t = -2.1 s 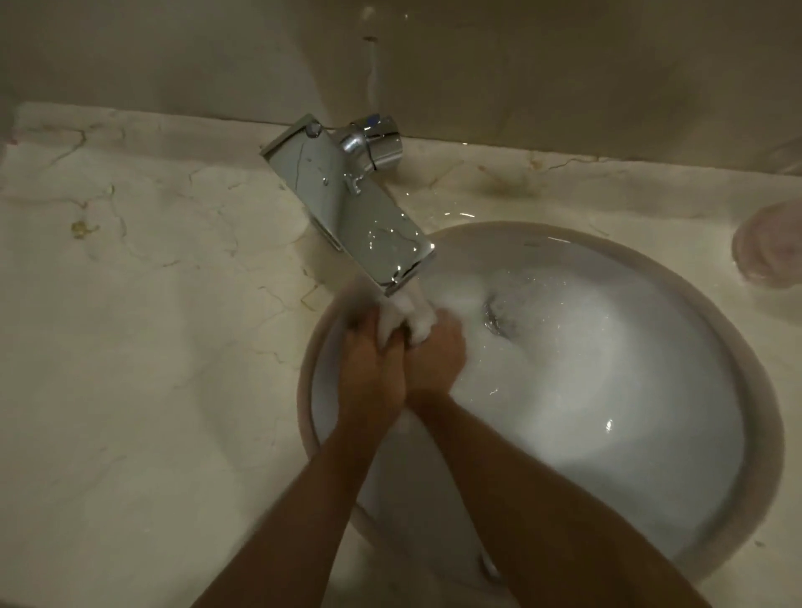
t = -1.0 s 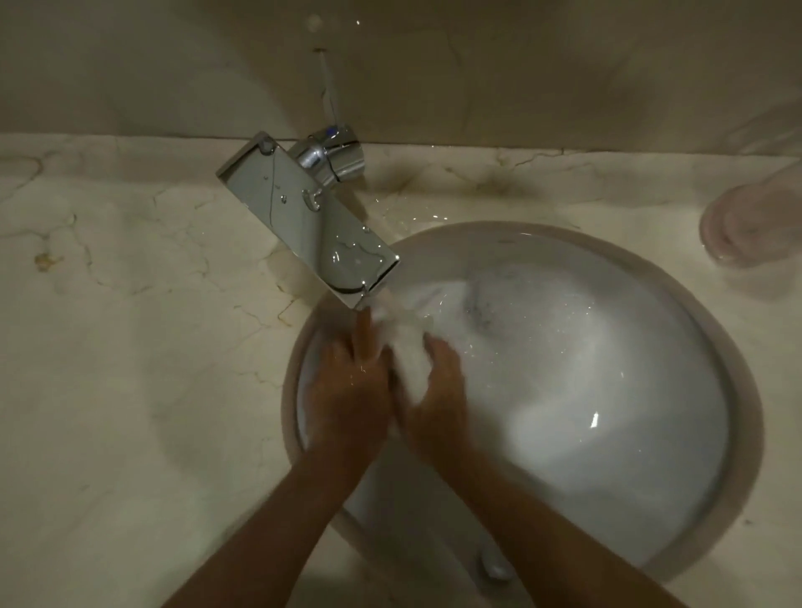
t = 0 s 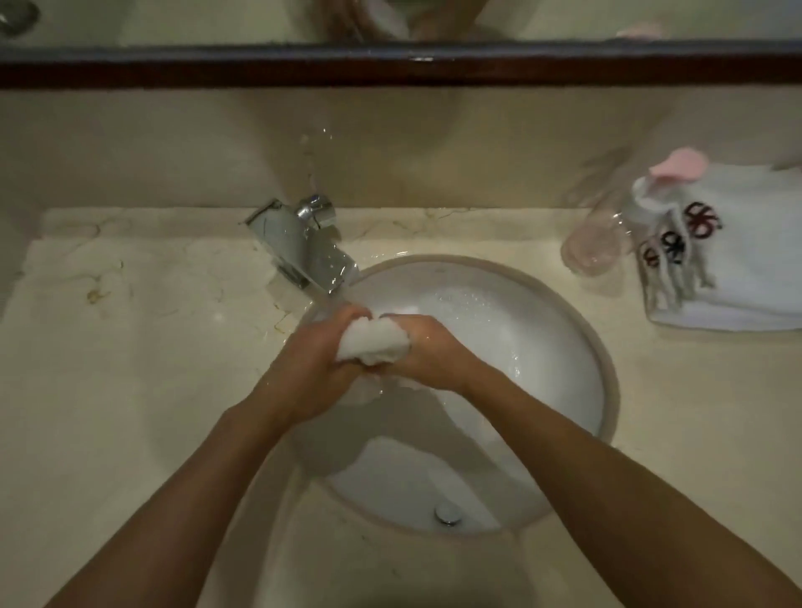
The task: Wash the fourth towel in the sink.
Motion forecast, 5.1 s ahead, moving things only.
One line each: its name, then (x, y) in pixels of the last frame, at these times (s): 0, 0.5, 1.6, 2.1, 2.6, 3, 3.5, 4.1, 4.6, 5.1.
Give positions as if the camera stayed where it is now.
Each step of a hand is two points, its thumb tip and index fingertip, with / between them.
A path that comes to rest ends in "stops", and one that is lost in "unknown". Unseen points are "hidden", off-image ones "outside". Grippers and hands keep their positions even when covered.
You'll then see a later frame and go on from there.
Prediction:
white towel with red flower emblem: (373, 341) (431, 286) (325, 321) (335, 319) (395, 320) (420, 328) (443, 329) (427, 307) (403, 334) (470, 357)
left hand: (371, 360)/(372, 324) (431, 331)/(424, 334) (319, 332)/(316, 313) (334, 328)/(317, 293) (391, 332)/(391, 310) (437, 304)/(431, 240) (465, 296)/(461, 239) (465, 245)/(444, 209) (344, 318)/(299, 288) (446, 320)/(443, 285)
right hand: (360, 368)/(364, 335) (425, 313)/(424, 294) (326, 351)/(318, 323) (346, 313)/(337, 319) (396, 341)/(400, 313) (409, 331)/(420, 259) (359, 398)/(403, 326) (324, 394)/(370, 343) (432, 363)/(412, 332) (460, 316)/(457, 308)

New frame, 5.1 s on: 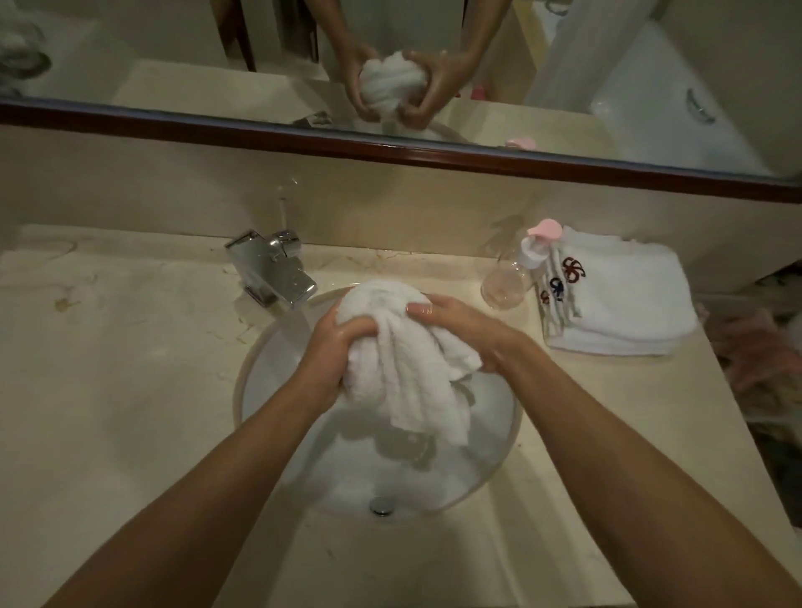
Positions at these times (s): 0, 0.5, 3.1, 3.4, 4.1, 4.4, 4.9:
white towel with red flower emblem: (401, 353) (383, 382) (308, 344) (306, 332) (331, 332) (334, 336) (370, 345)
chrome faucet lever handle: (284, 229) (284, 229) (284, 229) (284, 229) (281, 231) (267, 235) (279, 232)
left hand: (383, 323)/(384, 301) (376, 336)/(396, 351) unknown
right hand: (391, 316)/(394, 318) (397, 329)/(396, 335) (314, 364)/(333, 347) (303, 348)/(316, 328) (325, 330)/(337, 310) (333, 327)/(345, 312) (372, 340)/(370, 348)

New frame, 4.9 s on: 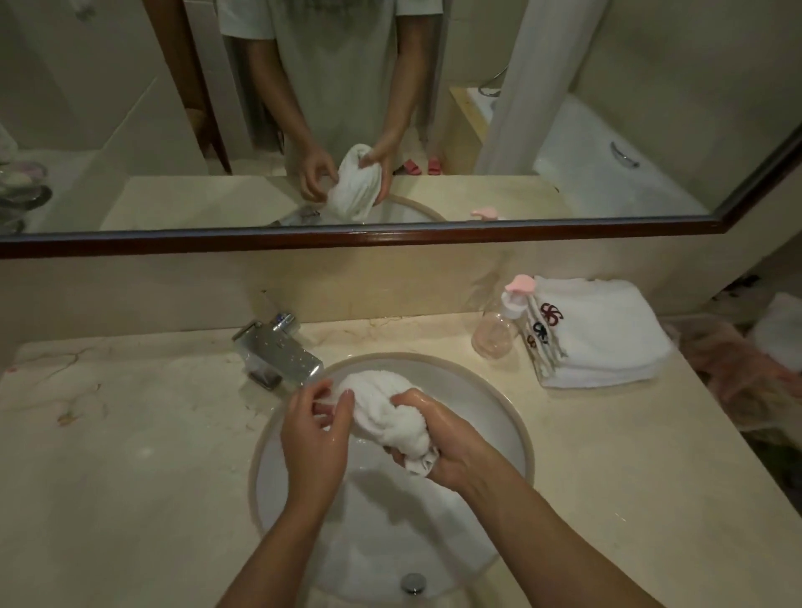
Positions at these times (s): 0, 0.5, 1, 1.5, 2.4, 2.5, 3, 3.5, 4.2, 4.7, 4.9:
white towel with red flower emblem: (383, 414) (395, 456) (393, 457) (399, 436) (408, 433) (410, 433) (432, 457) (415, 429) (396, 404) (396, 402) (387, 404)
left hand: (348, 394)/(339, 384) (363, 397)/(385, 388) (371, 411)/(376, 421) (380, 396)/(363, 386) (403, 409)/(419, 402) (397, 405)/(407, 411) (442, 426)/(442, 399) (392, 379)/(401, 385) (350, 383)/(372, 377) (370, 358)/(380, 363) (359, 383)/(371, 379)

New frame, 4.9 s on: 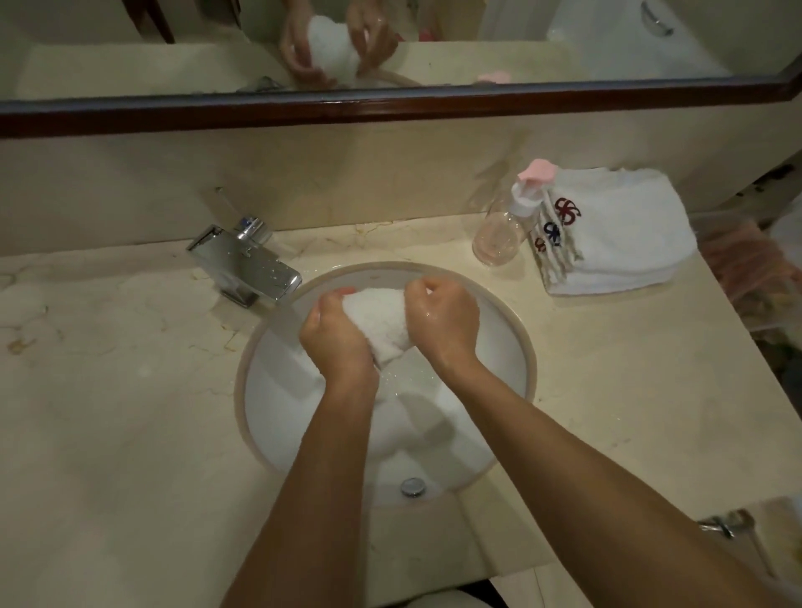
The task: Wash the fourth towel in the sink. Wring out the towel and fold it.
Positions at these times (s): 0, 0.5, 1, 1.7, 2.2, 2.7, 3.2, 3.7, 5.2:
white towel with red flower emblem: (378, 320) (413, 321) (408, 326) (406, 324) (416, 350) (403, 338) (457, 355) (689, 364) outside
left hand: (345, 297)/(359, 292) (404, 296)/(375, 253) (401, 288)/(393, 280) (369, 293)/(373, 292) (411, 318)/(415, 298) (375, 309)/(386, 300) (415, 296)/(453, 317) (691, 357)/(659, 310) outside
right hand: (421, 289)/(430, 314) (433, 292)/(418, 320) (432, 306)/(422, 319) (448, 294)/(457, 318) (417, 323)/(416, 348) (434, 323)/(430, 334) (503, 281)/(493, 288) (766, 291)/(684, 309) outside

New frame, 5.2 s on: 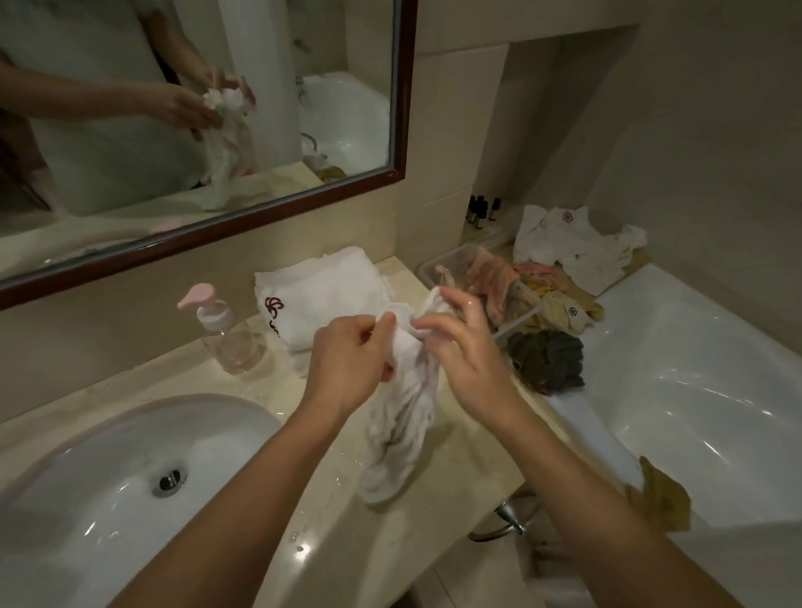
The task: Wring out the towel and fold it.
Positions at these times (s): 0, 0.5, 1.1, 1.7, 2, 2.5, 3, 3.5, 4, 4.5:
white towel with red flower emblem: (403, 395) (399, 368) (439, 369) (436, 328) (422, 331) (416, 345) (398, 373) (391, 323) (375, 300) (390, 294)
left hand: (387, 310)/(385, 352) (406, 292)/(401, 276) (420, 280)/(390, 281) (417, 193)/(434, 220) (364, 191)/(381, 214) (356, 231)/(355, 260) (438, 294)/(398, 254) (390, 287)/(369, 270) (363, 292)/(345, 265) (343, 257)/(332, 231)
right hand: (422, 334)/(409, 324) (399, 335)/(388, 315) (446, 266)/(473, 283) (456, 314)/(452, 292) (468, 276)/(459, 297) (466, 306)/(482, 313) (414, 294)/(408, 268) (470, 247)/(484, 262) (493, 228)/(498, 243) (510, 212)/(530, 222)

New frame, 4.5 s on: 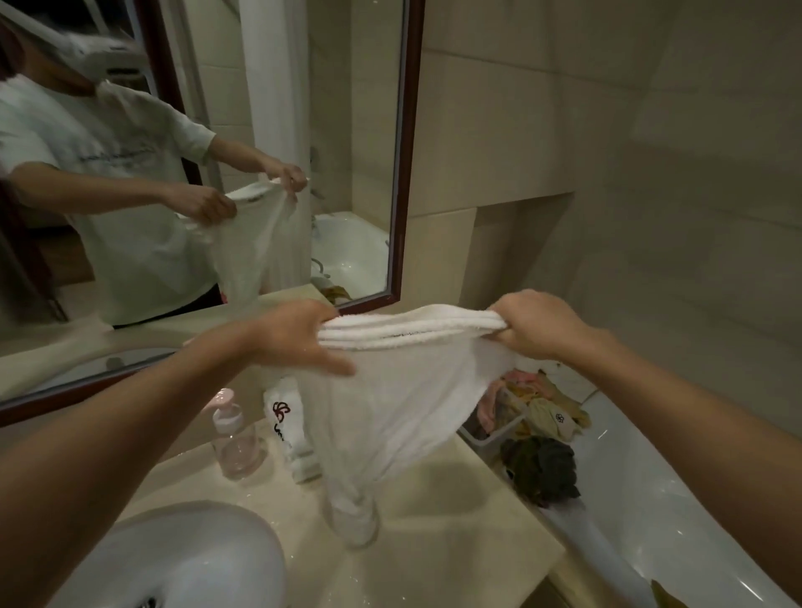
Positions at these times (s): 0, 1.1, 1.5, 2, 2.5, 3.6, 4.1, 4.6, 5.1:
white towel with red flower emblem: (388, 395) (403, 368) (404, 356) (429, 463) (407, 583) (398, 572) (400, 571) (400, 575) (407, 578)
left hand: (353, 365)/(345, 345) (333, 323)/(332, 320) (322, 247)/(321, 239) (346, 496)/(341, 474) (336, 568)/(328, 561) (327, 485)/(318, 521) (330, 498)/(330, 503) (330, 493)/(331, 493) (330, 486)/(325, 484)
right hand: (479, 331)/(495, 338) (471, 334)/(480, 334) (487, 253)/(499, 267) (501, 465)/(533, 484) (478, 568)/(480, 558) (458, 521)/(474, 547) (461, 521)/(474, 546) (461, 527)/(478, 550) (495, 555)/(514, 564)

